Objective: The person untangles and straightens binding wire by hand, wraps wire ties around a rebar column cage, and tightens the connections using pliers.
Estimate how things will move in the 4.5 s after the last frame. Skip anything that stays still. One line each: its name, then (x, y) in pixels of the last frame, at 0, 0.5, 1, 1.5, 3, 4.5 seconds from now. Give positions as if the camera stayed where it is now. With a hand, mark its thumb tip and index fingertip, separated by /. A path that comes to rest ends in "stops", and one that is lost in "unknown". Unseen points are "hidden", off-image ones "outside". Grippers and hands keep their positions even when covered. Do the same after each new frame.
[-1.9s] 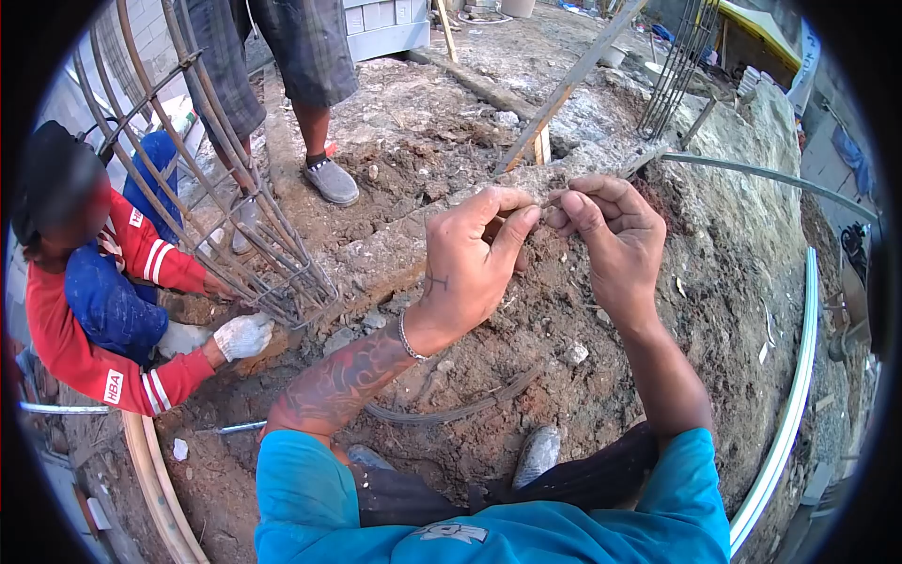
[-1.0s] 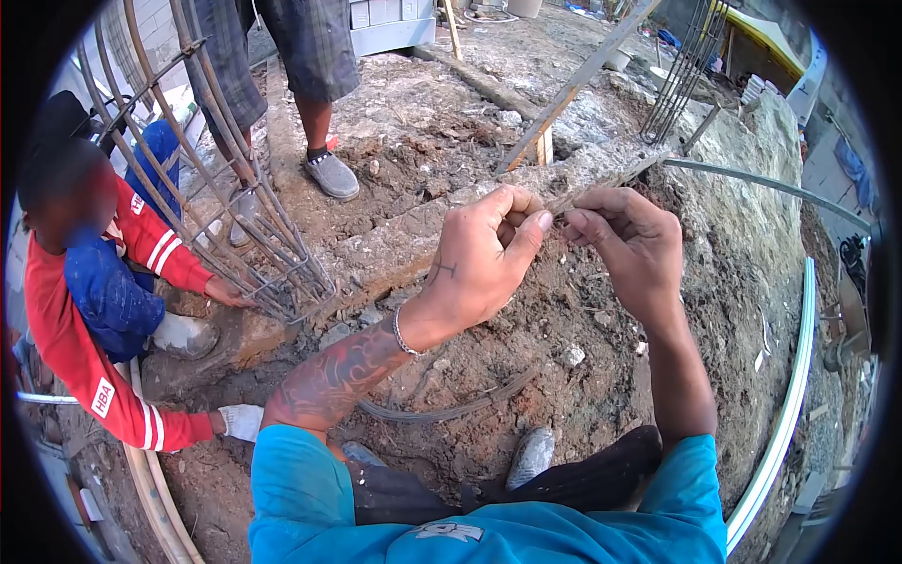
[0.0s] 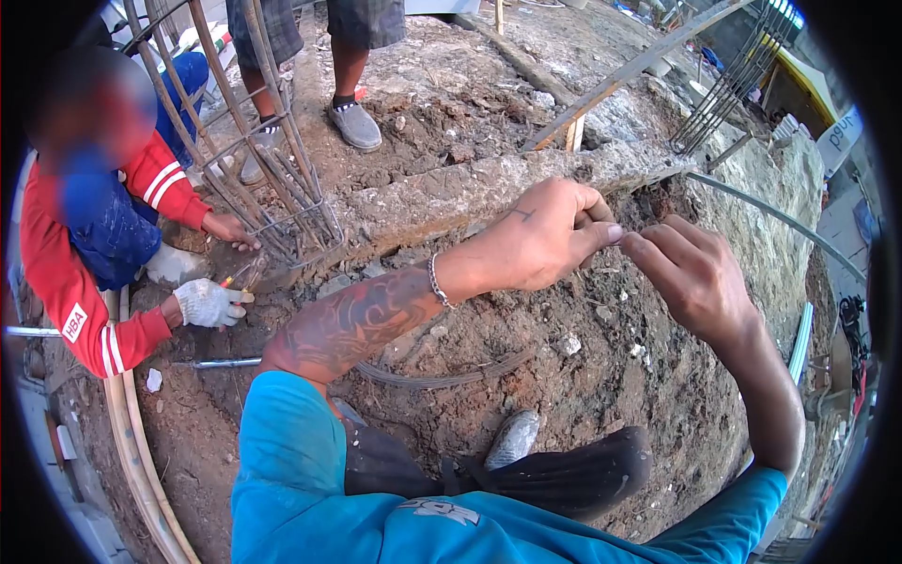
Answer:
thin binding wire strand: (622, 235) (635, 258) (680, 266) (716, 319) (680, 280) (696, 275)
left hand: (620, 236)/(603, 243) (486, 268)/(483, 274) (491, 242)/(487, 249) (502, 227)/(498, 223) (506, 247)/(501, 241) (497, 293)/(488, 289)
right hand: (647, 264)/(642, 249) (773, 268)/(771, 257) (810, 314)/(811, 307) (829, 412)/(816, 410) (867, 332)/(859, 325) (837, 292)/(826, 286)

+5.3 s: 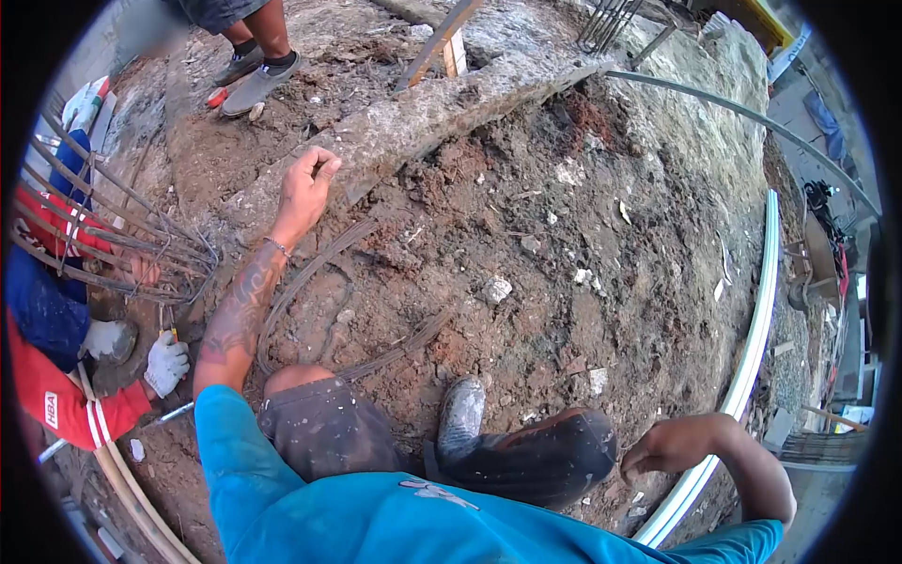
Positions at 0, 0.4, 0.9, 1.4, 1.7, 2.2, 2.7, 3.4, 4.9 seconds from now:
thin binding wire strand: (472, 303) (559, 289) (569, 276) (566, 314) (386, 276) (454, 260) (492, 264) (591, 320) (550, 280)
left hand: (344, 173)/(336, 177) (402, 256)/(395, 256) (358, 283)/(356, 287) (357, 296)/(361, 290) (218, 242)/(219, 236) (255, 286)/(244, 296) (321, 289)/(318, 292) (616, 310)/(625, 264) (485, 230)/(479, 227)
right hand: (680, 419)/(673, 422) (741, 295)/(736, 292) (765, 281)/(759, 267) (801, 314)/(795, 302) (675, 368)/(678, 365) (711, 229)/(721, 244) (693, 252)/(703, 249) (597, 317)/(578, 328) (624, 327)/(622, 374)

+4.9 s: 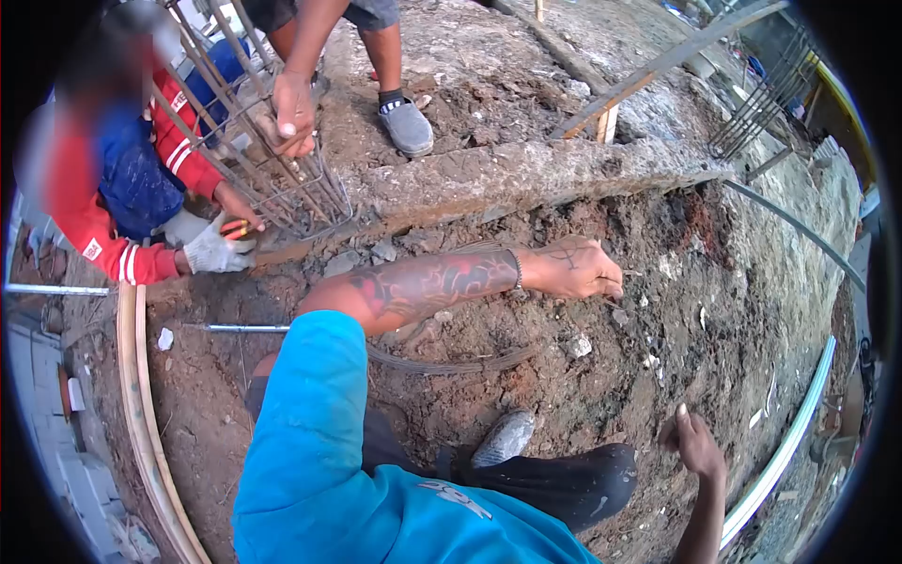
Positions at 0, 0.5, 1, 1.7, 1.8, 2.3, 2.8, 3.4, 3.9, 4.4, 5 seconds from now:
thin binding wire strand: (651, 345) (653, 331) (651, 336) (447, 347) (416, 358) (360, 347) (347, 363) (343, 330) (335, 305) (333, 310) (332, 299)
left hand: (623, 289)/(615, 285) (620, 333)/(609, 332) (601, 344)/(583, 348) (446, 323)/(430, 306) (425, 331)/(405, 312) (342, 321)/(343, 287) (358, 353)/(369, 346) (354, 339)/(360, 322) (355, 346)/(353, 354) (354, 353)/(356, 345) (359, 327)/(363, 344)
right hand: (688, 402)/(670, 443) (692, 338)/(689, 345) (737, 327)/(723, 323) (435, 389)/(468, 407) (396, 391)/(429, 409) (345, 380)/(357, 370) (341, 394)/(347, 385) (355, 358)/(354, 343) (332, 272)/(327, 277) (323, 290)/(320, 292) (319, 283)/(317, 278)

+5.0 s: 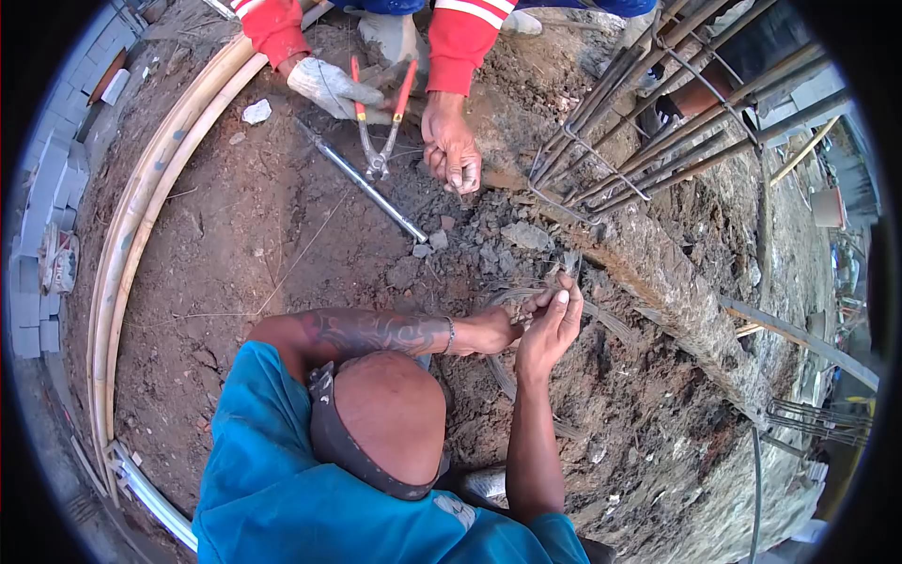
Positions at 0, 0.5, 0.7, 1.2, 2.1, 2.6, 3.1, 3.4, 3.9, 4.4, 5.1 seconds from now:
thin binding wire strand: (536, 293) (548, 275) (550, 275) (563, 273) (569, 229) (552, 188) (540, 201) (546, 208) (551, 198) (535, 194) (537, 195)
left hand: (521, 330)/(503, 342) (525, 326)/(525, 295) (529, 329)/(543, 294) (529, 308)/(536, 282) (542, 158)/(551, 155) (536, 160)/(531, 160) (514, 196)/(514, 206) (538, 210)/(535, 217) (552, 197)/(555, 200) (526, 183)/(545, 187) (531, 195)/(535, 202)
right hand: (566, 291)/(560, 276) (597, 272)/(589, 262) (606, 277)/(601, 265) (598, 263)/(593, 254) (574, 225)/(564, 219) (558, 181)/(553, 185) (555, 186)/(552, 181) (551, 181)/(555, 188) (550, 185)/(556, 183) (535, 186)/(548, 189) (549, 183)/(547, 183)

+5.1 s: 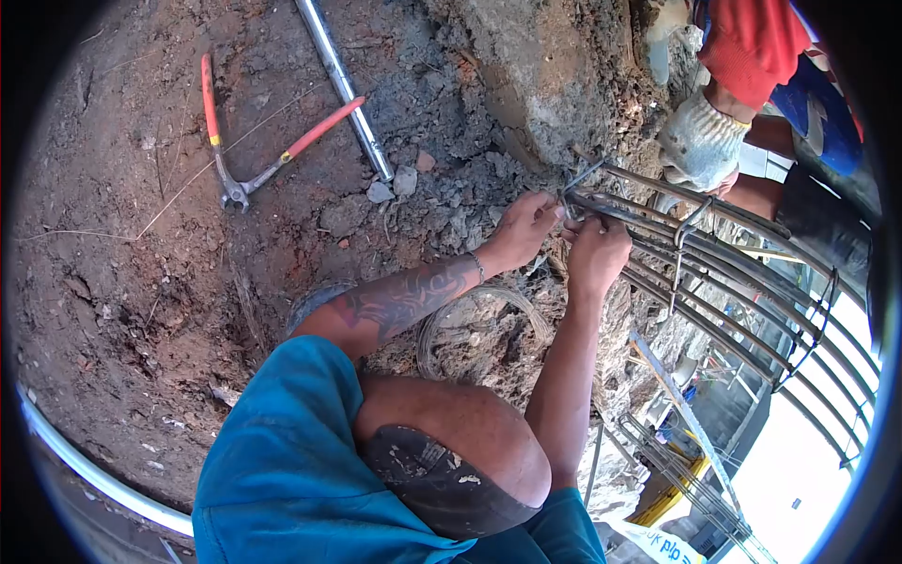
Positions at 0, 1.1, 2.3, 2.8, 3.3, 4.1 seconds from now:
thin binding wire strand: (567, 214) (568, 192) (575, 194) (574, 191) (573, 197) (559, 191)
left hand: (561, 210)/(556, 213) (563, 174)/(563, 181) (573, 179)/(582, 193) (573, 182)/(578, 189) (574, 180)/(567, 183) (552, 179)/(544, 181)
right hand: (593, 218)/(587, 209) (587, 209)/(595, 199) (587, 204)/(605, 179) (580, 211)/(621, 182) (588, 232)/(589, 223) (566, 190)/(584, 201)

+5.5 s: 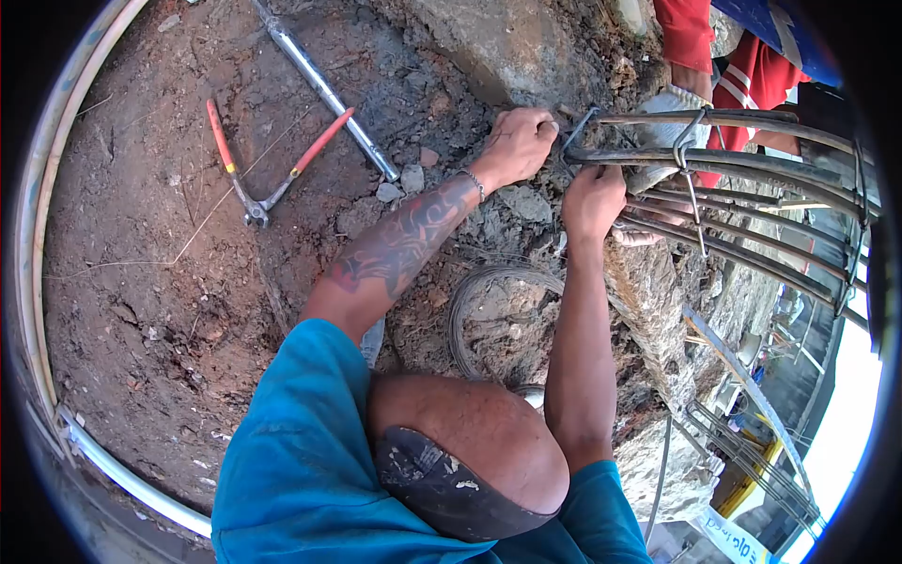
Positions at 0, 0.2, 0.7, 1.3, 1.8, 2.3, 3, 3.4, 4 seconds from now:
thin binding wire strand: (562, 141) (552, 144) (555, 177) (547, 175) (543, 165) (554, 160) (557, 157) (555, 157) (554, 165)
left hand: (553, 127)/(544, 132) (536, 137)/(534, 150) (546, 169)/(544, 181) (546, 173)/(536, 175) (528, 157)/(531, 148) (544, 154)/(527, 148) (530, 178)/(532, 166) (504, 233)/(530, 212) (254, 163)/(230, 149)
right hand: (593, 165)/(596, 158) (597, 168)/(599, 165) (562, 192)/(558, 188) (534, 199)/(523, 197) (560, 172)/(552, 174) (565, 181)/(557, 187) (564, 162)/(549, 168) (556, 161)/(540, 153) (557, 177)/(554, 173)

